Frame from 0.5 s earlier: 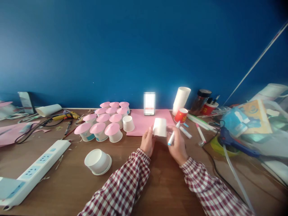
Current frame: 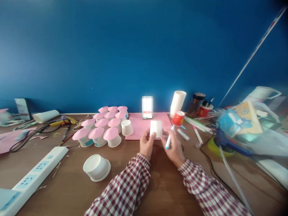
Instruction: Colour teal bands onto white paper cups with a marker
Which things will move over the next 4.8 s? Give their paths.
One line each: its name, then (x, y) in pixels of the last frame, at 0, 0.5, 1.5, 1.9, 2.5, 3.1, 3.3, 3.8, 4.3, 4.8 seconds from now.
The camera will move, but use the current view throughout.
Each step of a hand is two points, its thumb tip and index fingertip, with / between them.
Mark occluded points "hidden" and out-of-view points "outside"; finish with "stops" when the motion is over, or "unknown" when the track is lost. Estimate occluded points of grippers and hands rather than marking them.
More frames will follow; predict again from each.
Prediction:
white marker with teal end: (170, 138) (167, 139) (174, 140) (174, 138) (175, 138) (175, 145) (177, 138) (173, 137) stops
left hand: (155, 133)/(153, 126) (152, 132)/(154, 132) (152, 130)/(157, 131) stops
right hand: (162, 137)/(163, 131) (161, 139)/(160, 132) (166, 138)/(167, 136) (166, 137)/(166, 137) (167, 137)/(166, 137) (168, 144)/(165, 142) (169, 138)/(167, 139) (167, 137)/(165, 136) stops

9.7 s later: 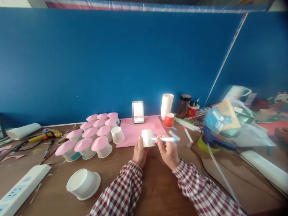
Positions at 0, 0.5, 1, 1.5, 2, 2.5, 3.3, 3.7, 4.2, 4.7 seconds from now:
right hand: (159, 139)/(157, 140) (160, 138)/(158, 139) (160, 138)/(158, 139) (160, 138)/(158, 139) (160, 138)/(158, 140) (159, 138)/(158, 142) (158, 142)/(156, 140) (158, 142)/(155, 136) (159, 141)/(157, 134) (158, 139)/(156, 131)

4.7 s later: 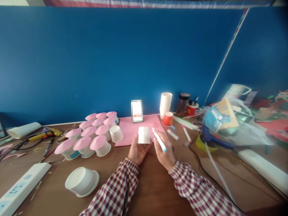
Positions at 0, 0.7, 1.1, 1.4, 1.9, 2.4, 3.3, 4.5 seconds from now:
right hand: (156, 139)/(154, 130) (157, 139)/(154, 135) (154, 144)/(152, 140) (155, 141)/(154, 139) (153, 144)/(152, 141) (153, 144)/(151, 142) (153, 143)/(151, 142) (152, 143)/(150, 144)

